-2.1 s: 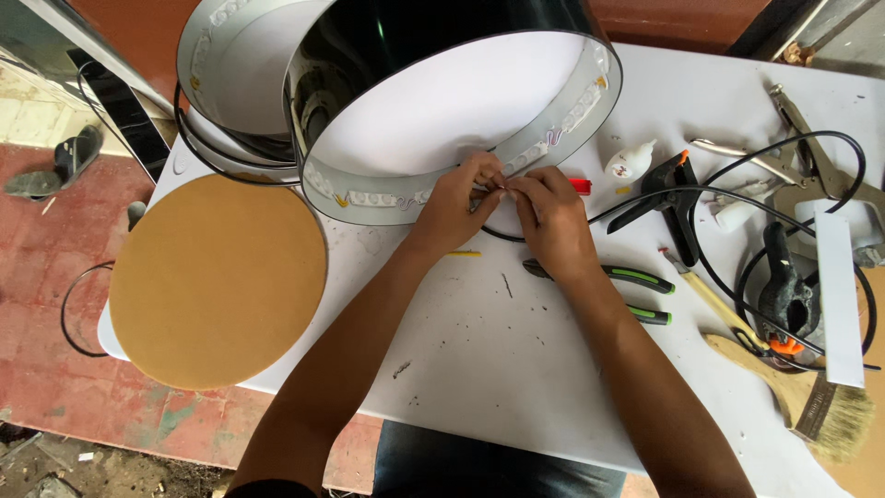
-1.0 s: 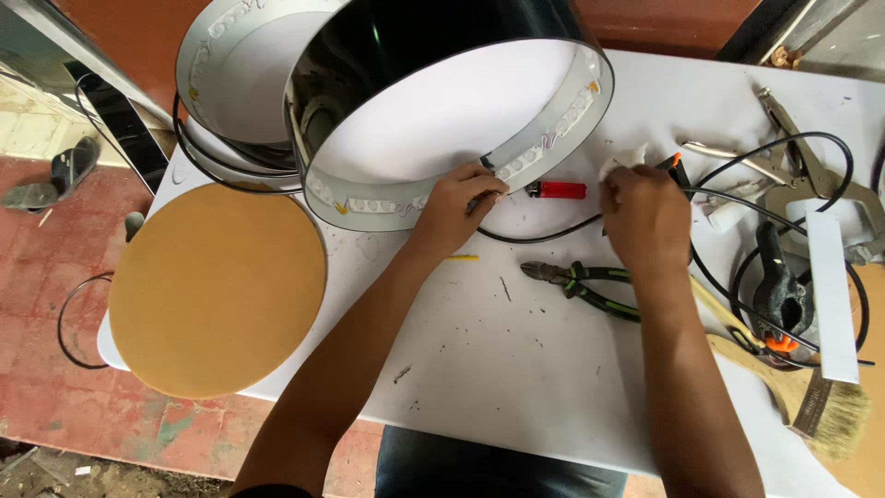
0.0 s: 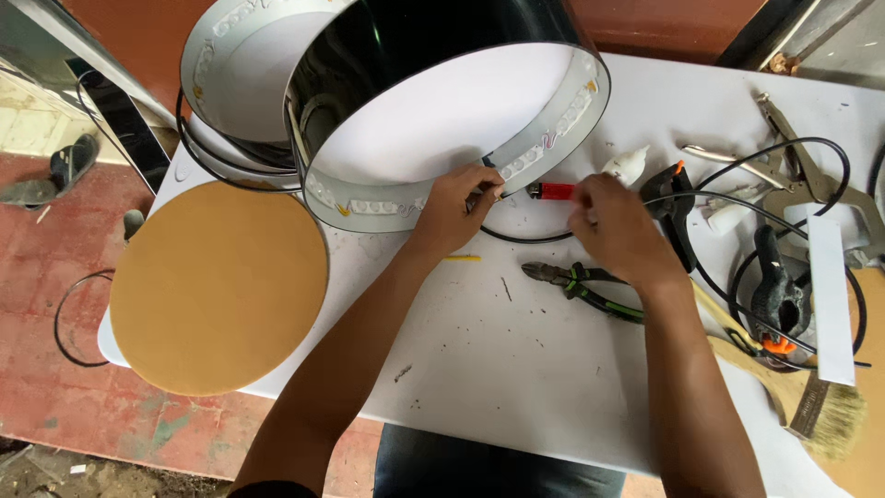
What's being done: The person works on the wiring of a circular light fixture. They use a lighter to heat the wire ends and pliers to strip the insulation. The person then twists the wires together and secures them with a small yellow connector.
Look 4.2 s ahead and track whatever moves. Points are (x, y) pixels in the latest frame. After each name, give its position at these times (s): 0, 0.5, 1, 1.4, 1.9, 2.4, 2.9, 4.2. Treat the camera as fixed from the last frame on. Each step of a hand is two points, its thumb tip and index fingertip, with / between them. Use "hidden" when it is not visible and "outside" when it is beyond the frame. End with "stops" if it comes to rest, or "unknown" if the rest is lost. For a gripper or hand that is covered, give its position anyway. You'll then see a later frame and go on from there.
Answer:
small yellow connector sleeve: hidden (527, 190) (526, 191) (525, 194) (522, 196) (512, 195) hidden (499, 192)
left hand: (500, 189)/(501, 185) (505, 193)/(512, 192) (503, 194)/(514, 195) (507, 196)/(516, 197) (506, 198)/(515, 198) (502, 194)/(517, 187) (502, 196)/(506, 181) (472, 186)/(470, 167)
right hand: (586, 204)/(588, 203) (537, 188)/(529, 183) (535, 190)/(529, 186) (534, 191)/(528, 187) (534, 194)/(525, 189) (523, 196)/(514, 193) (512, 190)/(504, 190) (511, 186)/(518, 191)

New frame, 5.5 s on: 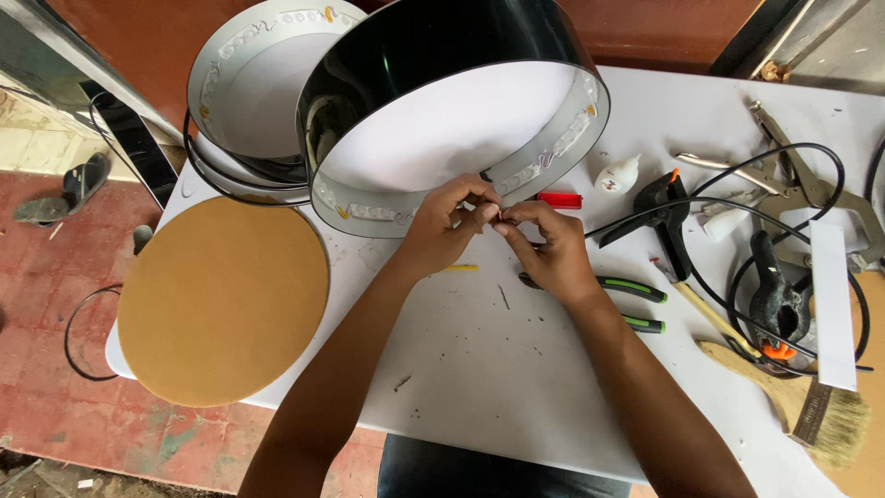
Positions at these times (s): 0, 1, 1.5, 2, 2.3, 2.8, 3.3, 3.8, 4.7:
left hand: (494, 205)/(494, 192) (497, 217)/(502, 212) (499, 221)/(509, 226) (513, 227)/(515, 227) (509, 223)/(515, 224) (509, 217)/(513, 219) (506, 217)/(511, 221) (505, 216)/(511, 220) (513, 217)/(516, 216)
right hand: (503, 225)/(507, 214) (511, 231)/(513, 225) (523, 230)/(526, 226) (519, 224)/(515, 219) (513, 244)/(523, 220) (516, 226)/(523, 212) (520, 221)/(526, 212) stops

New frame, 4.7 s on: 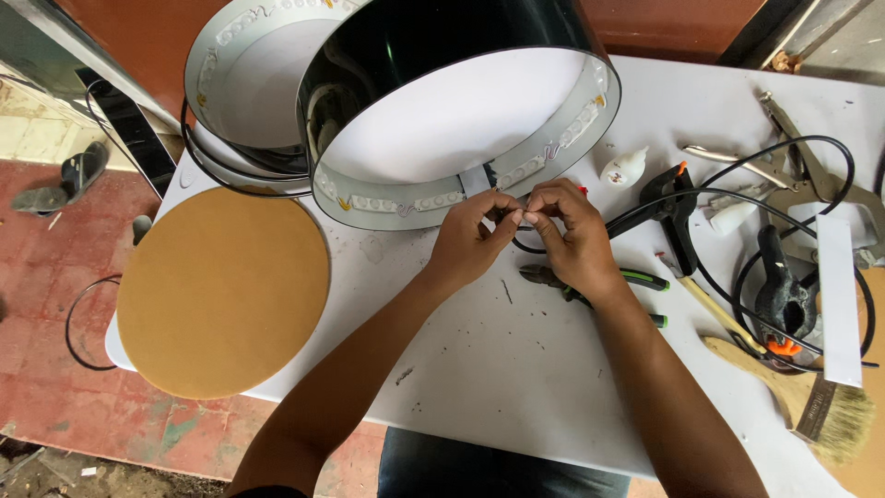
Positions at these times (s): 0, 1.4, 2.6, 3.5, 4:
left hand: (517, 210)/(521, 209) (514, 208)/(519, 211) (502, 203)/(497, 195) (494, 200)/(487, 190) (498, 201)/(488, 196)
right hand: (528, 210)/(530, 209) (528, 213)/(527, 208) (518, 227)/(522, 209) (513, 216)/(516, 204) (511, 214)/(513, 208)

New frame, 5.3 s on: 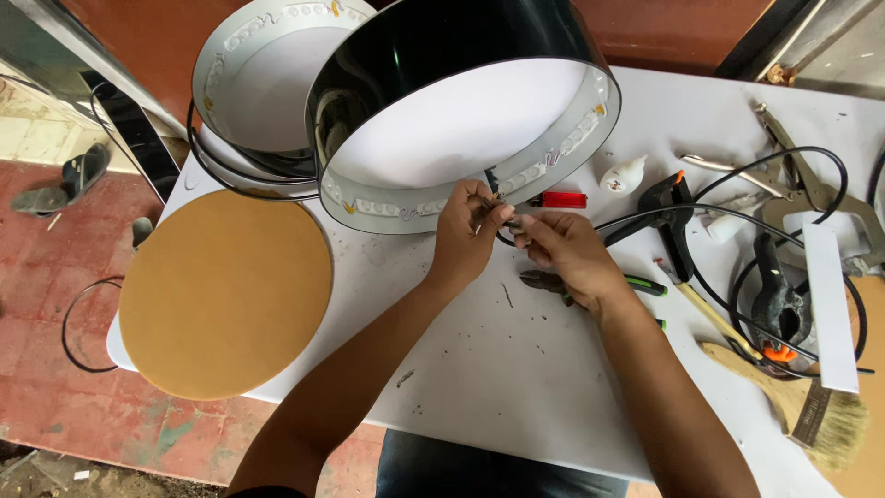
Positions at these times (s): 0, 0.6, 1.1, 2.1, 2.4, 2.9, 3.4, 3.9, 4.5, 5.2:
left hand: (504, 206)/(486, 199) (503, 201)/(488, 198) (501, 201)/(486, 196) (512, 207)/(515, 211) (512, 212)/(518, 212) (511, 210)/(516, 215) (520, 220)/(523, 219) (508, 207)/(514, 212) (510, 205)/(512, 207) (505, 203)/(498, 195)
right hand: (520, 216)/(509, 223) (521, 217)/(519, 214) (524, 215)/(523, 213) (527, 211)/(527, 210) (528, 211)/(521, 219) (533, 212)/(532, 198) (537, 219)/(535, 222) (541, 204)/(540, 207) (523, 214)/(518, 220) (521, 214)/(526, 203)

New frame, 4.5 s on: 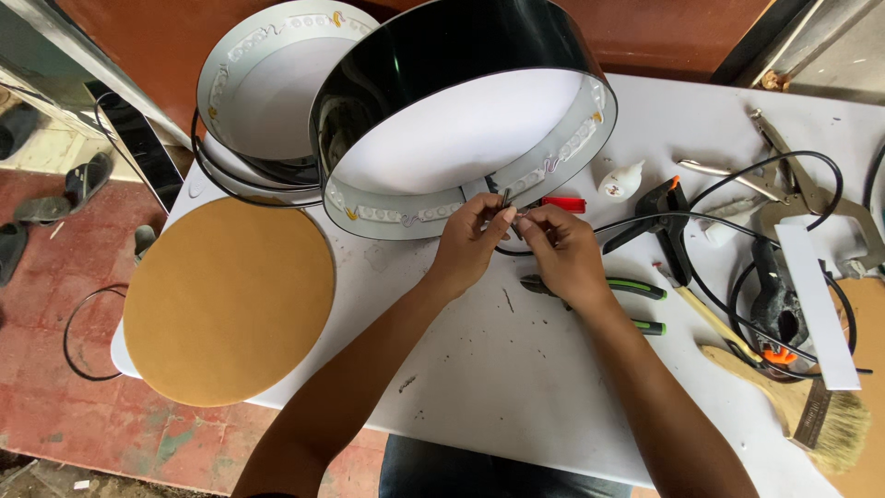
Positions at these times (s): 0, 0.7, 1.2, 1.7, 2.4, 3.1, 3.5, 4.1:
left hand: (510, 212)/(512, 213) (505, 210)/(498, 202) (511, 216)/(494, 210) (504, 212)/(489, 209) (507, 211)/(488, 214) (509, 213)/(492, 216) (504, 212)/(487, 213) (515, 224)/(497, 220)

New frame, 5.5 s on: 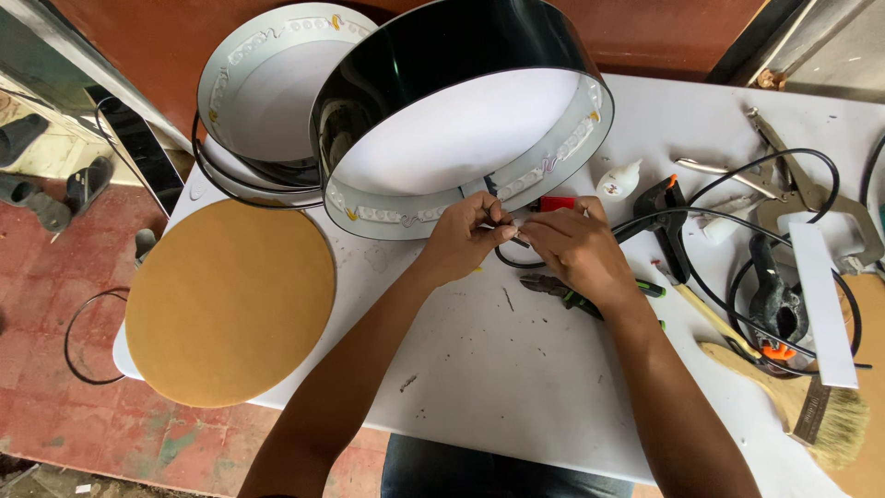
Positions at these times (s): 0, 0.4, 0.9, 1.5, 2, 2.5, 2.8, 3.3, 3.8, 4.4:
left hand: (511, 230)/(496, 223) (502, 228)/(487, 220) (480, 210)/(465, 207) (489, 206)/(471, 208) (489, 209)/(473, 209) (489, 210)/(475, 210) (490, 209)/(478, 209) (495, 211)/(483, 212) stops
right hand: (525, 231)/(521, 232) (517, 231)/(514, 246) (513, 215)/(509, 202) (510, 207)/(504, 205) (507, 205)/(501, 207) (505, 216)/(500, 214) (503, 215)/(503, 211) (523, 208)/(511, 225) (518, 209)/(513, 212) (508, 210)/(505, 223)

